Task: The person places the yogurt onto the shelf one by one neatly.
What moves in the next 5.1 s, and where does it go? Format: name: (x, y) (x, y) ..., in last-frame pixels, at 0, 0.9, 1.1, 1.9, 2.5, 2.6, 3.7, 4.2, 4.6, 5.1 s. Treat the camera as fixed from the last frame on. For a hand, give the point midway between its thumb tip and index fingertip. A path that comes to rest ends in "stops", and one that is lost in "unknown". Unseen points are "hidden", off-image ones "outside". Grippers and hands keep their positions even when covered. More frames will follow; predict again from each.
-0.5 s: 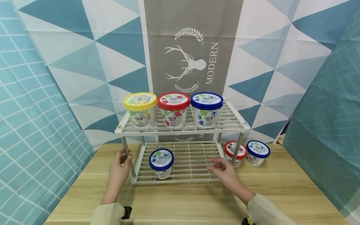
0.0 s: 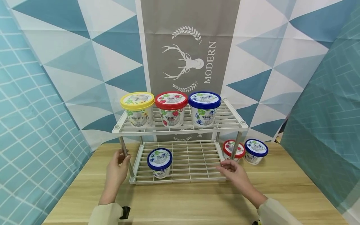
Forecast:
right hand: (217, 167) (245, 163) (251, 162) (266, 163) (264, 157) (263, 156) (258, 154) (256, 152) (257, 153) (259, 153)

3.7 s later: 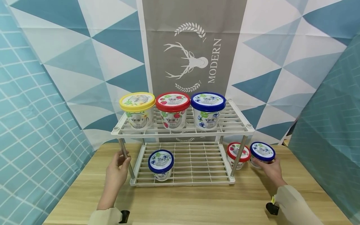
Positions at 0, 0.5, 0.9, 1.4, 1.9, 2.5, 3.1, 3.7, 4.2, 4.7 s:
blue-lidded yogurt cup: (262, 155) (261, 154) (261, 155) (263, 157) (267, 160) (267, 164) (265, 168) (265, 170) (264, 175) (263, 177)
right hand: (264, 158) (262, 156) (263, 157) (265, 157) (269, 160) (269, 165) (267, 168) (266, 171) (265, 175) (264, 179)

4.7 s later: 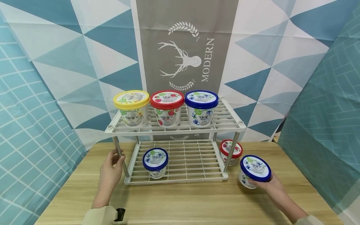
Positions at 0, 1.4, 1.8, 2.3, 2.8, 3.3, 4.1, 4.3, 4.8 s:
blue-lidded yogurt cup: (254, 172) hidden (248, 175) (247, 175) (243, 175) (241, 176) (238, 176) (236, 176) (233, 176)

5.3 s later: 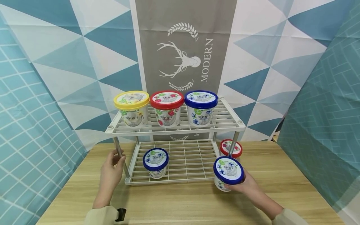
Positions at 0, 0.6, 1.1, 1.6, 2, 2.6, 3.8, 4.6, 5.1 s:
blue-lidded yogurt cup: (228, 174) (222, 172) (219, 171) (217, 170) (214, 168) (210, 165) (205, 163) (200, 162) (196, 161)
right hand: (228, 176) (222, 175) (219, 173) (216, 172) (213, 169) (209, 168) (204, 166) (198, 163) (194, 163)

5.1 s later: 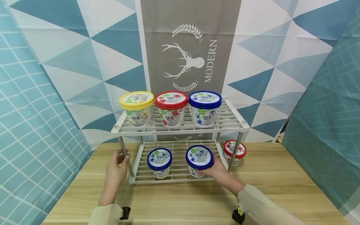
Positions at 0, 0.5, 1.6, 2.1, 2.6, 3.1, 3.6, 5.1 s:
blue-lidded yogurt cup: (199, 161) (197, 161) (192, 161) (190, 161) (189, 161) (189, 162) stops
right hand: (198, 163) (196, 162) (190, 163) (188, 163) (188, 162) (187, 163) (186, 162) (184, 164)

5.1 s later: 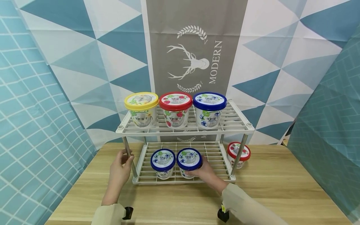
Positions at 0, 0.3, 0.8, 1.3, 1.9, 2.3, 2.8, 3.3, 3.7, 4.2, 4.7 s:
right hand: (187, 165) (186, 165) (186, 164) (186, 164) (188, 164) (193, 163) (200, 165) (208, 166) (216, 167) (224, 169) (237, 168)

